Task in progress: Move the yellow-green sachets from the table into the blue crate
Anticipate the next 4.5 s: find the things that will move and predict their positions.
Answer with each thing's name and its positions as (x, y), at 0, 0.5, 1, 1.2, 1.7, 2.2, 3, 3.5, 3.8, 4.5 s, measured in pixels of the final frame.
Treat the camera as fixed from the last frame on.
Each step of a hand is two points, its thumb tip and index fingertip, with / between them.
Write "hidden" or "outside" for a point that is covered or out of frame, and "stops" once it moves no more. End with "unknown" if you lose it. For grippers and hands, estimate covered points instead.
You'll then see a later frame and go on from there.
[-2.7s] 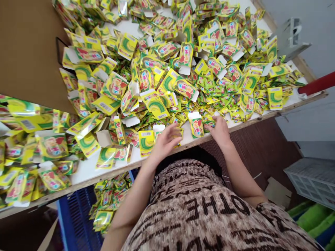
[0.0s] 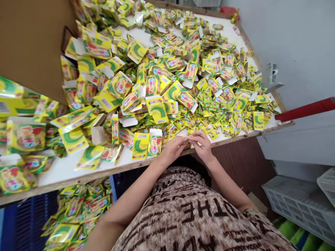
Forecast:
yellow-green sachet box: (155, 144) (155, 144) (155, 144) (155, 144) (155, 144) (156, 139) (182, 134) (185, 138) (183, 139) (187, 143)
bunch of small green sachets: hidden hidden (195, 133) (196, 133) (192, 140) (185, 136) (191, 131) (191, 135) (188, 135) hidden
right hand: (193, 140)/(189, 139) (211, 120)/(214, 119) (193, 133)/(194, 129) (195, 135)/(197, 129) (191, 143)/(193, 140) (182, 136)/(184, 135) (189, 131)/(187, 126) (193, 139)/(189, 135) (189, 136)/(188, 137) (190, 144)/(192, 141)

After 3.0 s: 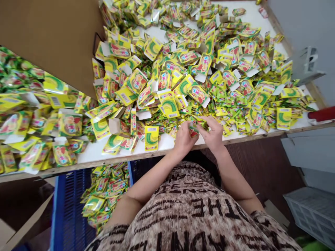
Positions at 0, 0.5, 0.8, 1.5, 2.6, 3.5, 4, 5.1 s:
yellow-green sachet box: (192, 128) (195, 132) (192, 133) (196, 137) (187, 135) (184, 137) (191, 135) (158, 158)
left hand: (195, 134)/(191, 123) (203, 136)/(199, 132) (199, 138)/(198, 131) (197, 137)/(198, 136) (189, 128)/(189, 127) (185, 130)/(186, 128) (190, 135)/(190, 129) (160, 148)/(164, 145)
right hand: (199, 125)/(198, 120) (203, 133)/(199, 129) (199, 130)/(197, 132) (199, 138)/(201, 135) (191, 129)/(191, 128) (187, 131)/(188, 130) (192, 132)/(192, 128) (226, 119)/(227, 112)

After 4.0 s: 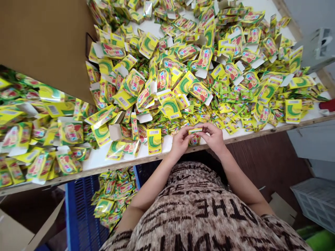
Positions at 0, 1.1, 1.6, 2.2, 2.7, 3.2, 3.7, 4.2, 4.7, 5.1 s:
yellow-green sachet box: (195, 137) (163, 162) hidden hidden hidden hidden hidden hidden hidden hidden
yellow-green sachet box: (154, 141) (154, 141) (154, 141) (154, 141) (163, 135) (175, 134) (173, 130) (194, 137) (195, 136) (192, 136)
bunch of small green sachets: hidden hidden hidden hidden (225, 109) (209, 136) (211, 132) (214, 129) (198, 133) (193, 133)
left hand: (194, 136)/(194, 129) (164, 152)/(167, 148) unknown
right hand: (196, 133)/(196, 129) (231, 116)/(231, 109) unknown

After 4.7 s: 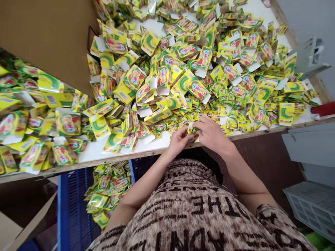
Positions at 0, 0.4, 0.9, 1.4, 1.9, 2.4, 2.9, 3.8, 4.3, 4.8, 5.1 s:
yellow-green sachet box: (192, 132) (189, 132) (190, 132) (193, 133) (193, 133) (193, 134) (172, 152) hidden hidden hidden hidden
yellow-green sachet box: hidden hidden hidden hidden hidden hidden hidden (131, 120) (183, 131) (184, 132) (183, 134)
bunch of small green sachets: hidden hidden hidden hidden hidden hidden (228, 108) (230, 118) (192, 123) hidden hidden
left hand: (196, 135)/(195, 131) (194, 135)/(194, 132) (190, 133)/(193, 126) (190, 132)/(195, 129) (191, 128)/(191, 122) (193, 135)/(197, 130) (170, 148)/(172, 142) (137, 129)/(130, 114) (181, 135)/(181, 131) (186, 136)/(185, 132) (187, 139)/(186, 133)
right hand: (199, 131)/(193, 131) (195, 129)/(190, 130) (191, 129)/(190, 129) (196, 130)/(194, 128) (192, 126)/(191, 125) (232, 118)/(230, 109) (225, 108)/(229, 107) (225, 117)/(233, 120) (189, 124)/(190, 119) (189, 132)/(185, 133) (184, 135)/(185, 136)

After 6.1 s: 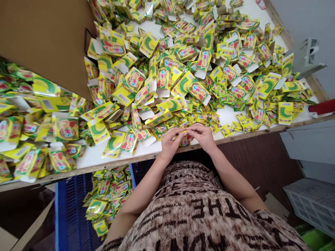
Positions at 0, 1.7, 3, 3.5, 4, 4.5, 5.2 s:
yellow-green sachet box: (144, 135) (144, 135) (189, 132) (190, 128) (188, 130) (187, 132) (188, 138)
bunch of small green sachets: hidden hidden (202, 118) (201, 120) (196, 123) hidden hidden
left hand: (186, 134)/(186, 130) (79, 223)/(70, 229) (192, 141)/(186, 131) (194, 134)/(186, 127) (195, 136)/(186, 130) (193, 138)/(191, 132) (189, 139)/(192, 132)
right hand: (187, 131)/(185, 130) (212, 116)/(219, 115) (199, 122)/(207, 116) (198, 122)/(200, 117) (194, 125)/(192, 122) (191, 130)/(184, 126) (190, 138)/(191, 136)

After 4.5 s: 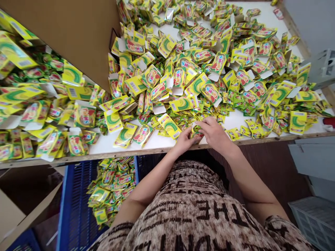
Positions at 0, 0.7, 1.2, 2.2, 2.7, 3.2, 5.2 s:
yellow-green sachet box: (196, 131) (196, 137) (193, 136) (184, 137) hidden hidden hidden
yellow-green sachet box: (170, 126) (170, 126) (170, 126) (170, 126) (170, 126) (170, 126) (162, 132)
bunch of small green sachets: hidden hidden hidden hidden (226, 111) (223, 110) (172, 121)
left hand: (201, 137)/(200, 131) (198, 137)/(201, 131) (194, 128)/(194, 124) (186, 135)/(184, 126) unknown
right hand: (201, 129)/(195, 124) (199, 136)/(200, 135) (197, 128)/(195, 126) (227, 114)/(225, 106) (229, 113)/(224, 110) (225, 114)/(223, 106) (166, 122)/(172, 122)

